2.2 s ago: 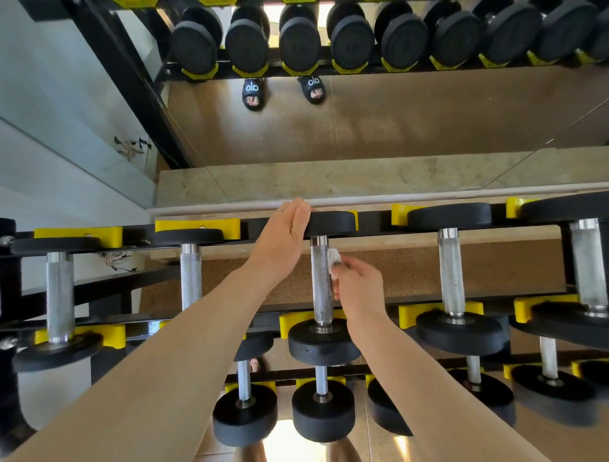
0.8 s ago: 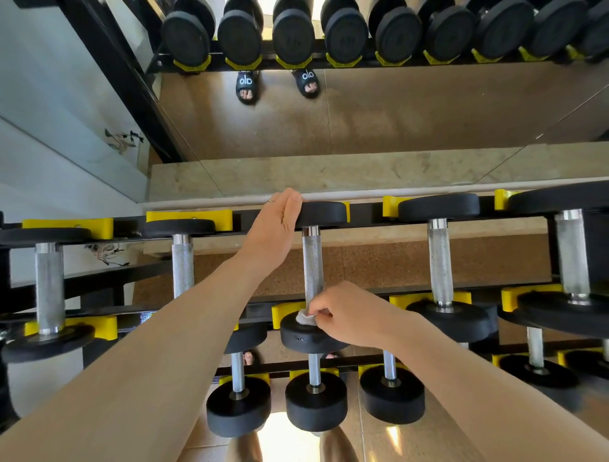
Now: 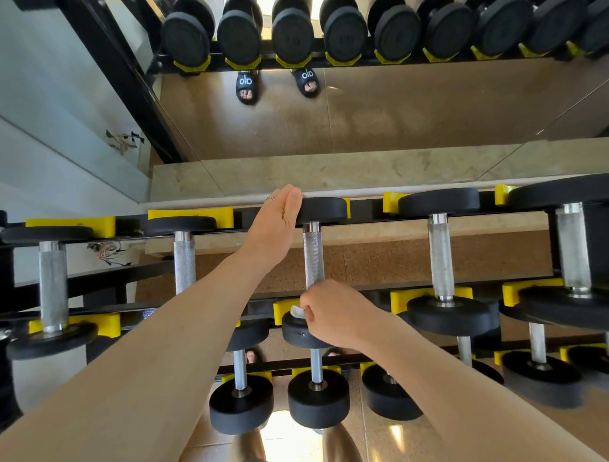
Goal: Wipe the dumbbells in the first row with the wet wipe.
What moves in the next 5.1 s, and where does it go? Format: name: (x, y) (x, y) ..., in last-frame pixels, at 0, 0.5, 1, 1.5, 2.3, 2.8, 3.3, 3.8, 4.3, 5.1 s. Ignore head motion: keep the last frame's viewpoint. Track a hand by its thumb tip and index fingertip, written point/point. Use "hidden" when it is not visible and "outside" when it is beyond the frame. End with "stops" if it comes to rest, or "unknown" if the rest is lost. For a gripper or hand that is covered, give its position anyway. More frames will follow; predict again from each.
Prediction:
white wet wipe: (298, 311) (320, 303) (301, 286) (289, 327) (345, 297) (301, 303) (307, 307) (314, 310) (442, 220) (443, 222)
left hand: (295, 191)/(301, 213) (296, 191)/(301, 213) (296, 191)/(304, 211) (295, 191)/(303, 212) (296, 190)/(305, 210) (295, 190)/(303, 213) (295, 190)/(303, 211) (294, 195)/(299, 211) (448, 170)/(447, 164) (444, 179)/(441, 199)
right hand: (303, 306)/(306, 307) (326, 295)/(327, 302) (314, 291)/(301, 286) (304, 346)/(291, 336) (355, 297)/(344, 294) (310, 305)/(300, 306) (330, 306)/(332, 310) (328, 305)/(316, 301) (449, 246)/(443, 222) (451, 236)/(442, 219)

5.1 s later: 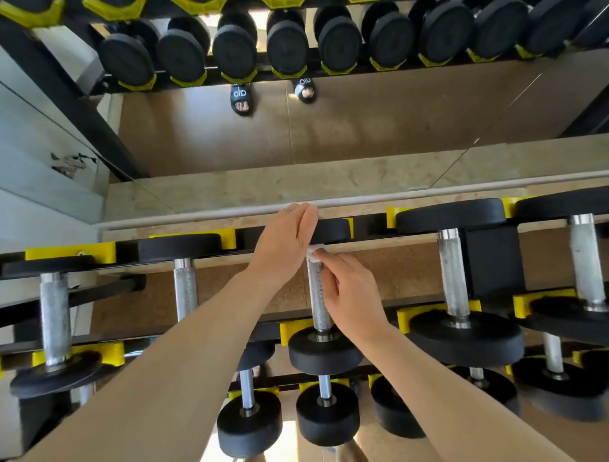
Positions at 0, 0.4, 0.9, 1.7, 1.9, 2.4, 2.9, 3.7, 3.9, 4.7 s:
white wet wipe: (314, 252) (328, 250) (321, 251) (331, 256) (322, 252) (309, 270) (321, 261) (346, 270) (327, 284) (331, 329)
right hand: (320, 267)/(315, 249) (329, 258)/(319, 256) (317, 265)/(313, 251) (335, 258)/(319, 249) (322, 258)/(314, 251) (316, 303)/(298, 270) (325, 282)/(310, 254) (349, 290)/(341, 264) (330, 296)/(322, 278) (340, 330)/(332, 336)

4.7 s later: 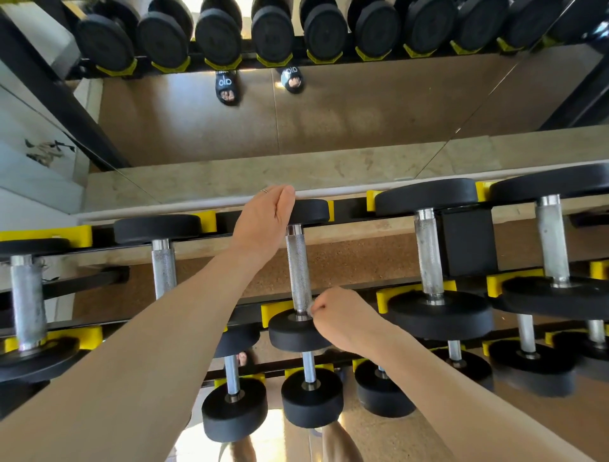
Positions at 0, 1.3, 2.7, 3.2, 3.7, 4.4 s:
white wet wipe: (311, 309) (284, 313) (413, 223) (431, 217) (437, 216) hidden
left hand: (288, 186)/(292, 211) (288, 184)/(289, 211) (430, 165)/(432, 184) (416, 168)/(420, 189) stops
right hand: (319, 309)/(312, 316) (288, 309)/(294, 311) (429, 243)/(420, 219) (443, 227)/(435, 215) (435, 222)/(437, 221) (419, 246)/(415, 226)

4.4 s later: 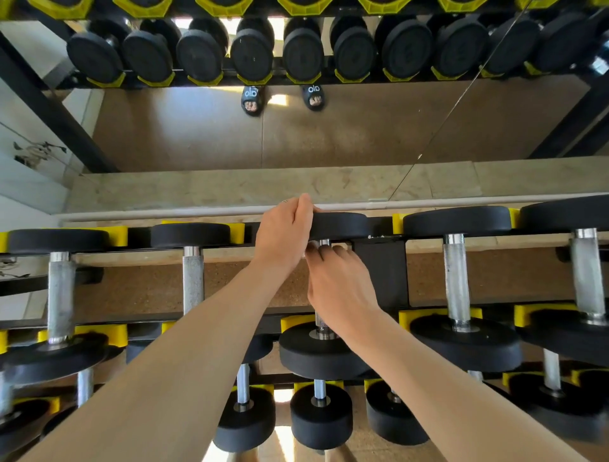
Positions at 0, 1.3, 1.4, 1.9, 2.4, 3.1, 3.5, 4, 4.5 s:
white wet wipe: hidden (314, 265) (315, 274) (315, 264) (335, 260) (315, 279) (308, 280) (342, 256) hidden
right hand: (312, 277)/(309, 256) (322, 299)/(317, 269) (330, 312)/(317, 277) (327, 265)/(313, 255) (349, 271)/(338, 263) (312, 276)/(320, 261) (315, 285)/(304, 273) (351, 258)/(345, 242) (313, 314)/(303, 298)

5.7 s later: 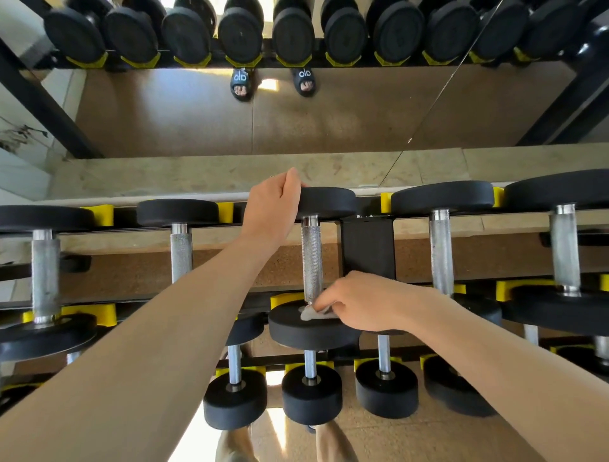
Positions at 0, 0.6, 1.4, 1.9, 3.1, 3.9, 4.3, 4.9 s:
white wet wipe: (316, 312) (283, 302) (310, 310) (301, 310) (427, 220) (462, 227) (449, 218) (448, 224)
left hand: (290, 170)/(305, 197) (289, 170)/(301, 198) (290, 170)/(300, 197) (293, 172)/(301, 202) (449, 163)/(447, 164) (436, 170)/(450, 186) stops
right hand: (333, 302)/(307, 306) (297, 291)/(285, 294) (308, 306)/(331, 314) (304, 305)/(319, 320) (439, 246)/(431, 224) (457, 230)/(462, 223) (452, 223)/(452, 226) (449, 219)/(445, 212)

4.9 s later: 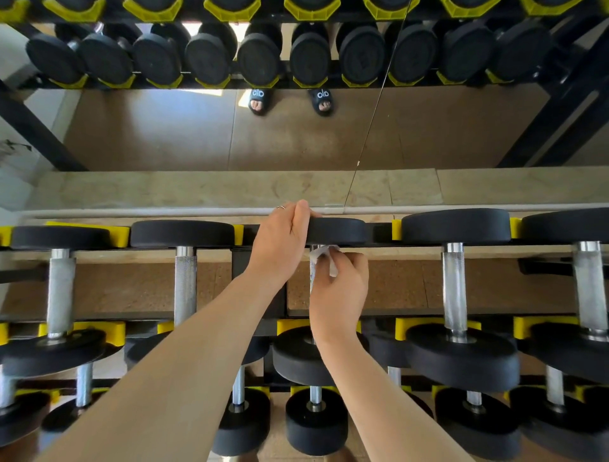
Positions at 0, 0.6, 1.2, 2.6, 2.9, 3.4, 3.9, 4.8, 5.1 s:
white wet wipe: (324, 258) (302, 266) (334, 256) (303, 283) (338, 264) (331, 277) (300, 281) (336, 294) (349, 298)
left hand: (301, 204)/(319, 218) (302, 205)/(318, 219) (302, 204)/(321, 220) (302, 204)/(317, 221) (302, 204)/(321, 220) (301, 203)/(316, 222) (300, 203)/(317, 221) (300, 205)/(319, 225) (300, 203)/(307, 226)
right hand: (323, 254)/(325, 245) (308, 274)/(308, 256) (332, 257)/(334, 266) (305, 297)/(302, 272) (342, 277)/(340, 262) (329, 267)/(326, 280) (306, 306)/(298, 289) (304, 312)/(296, 295) (344, 293)/(342, 292)

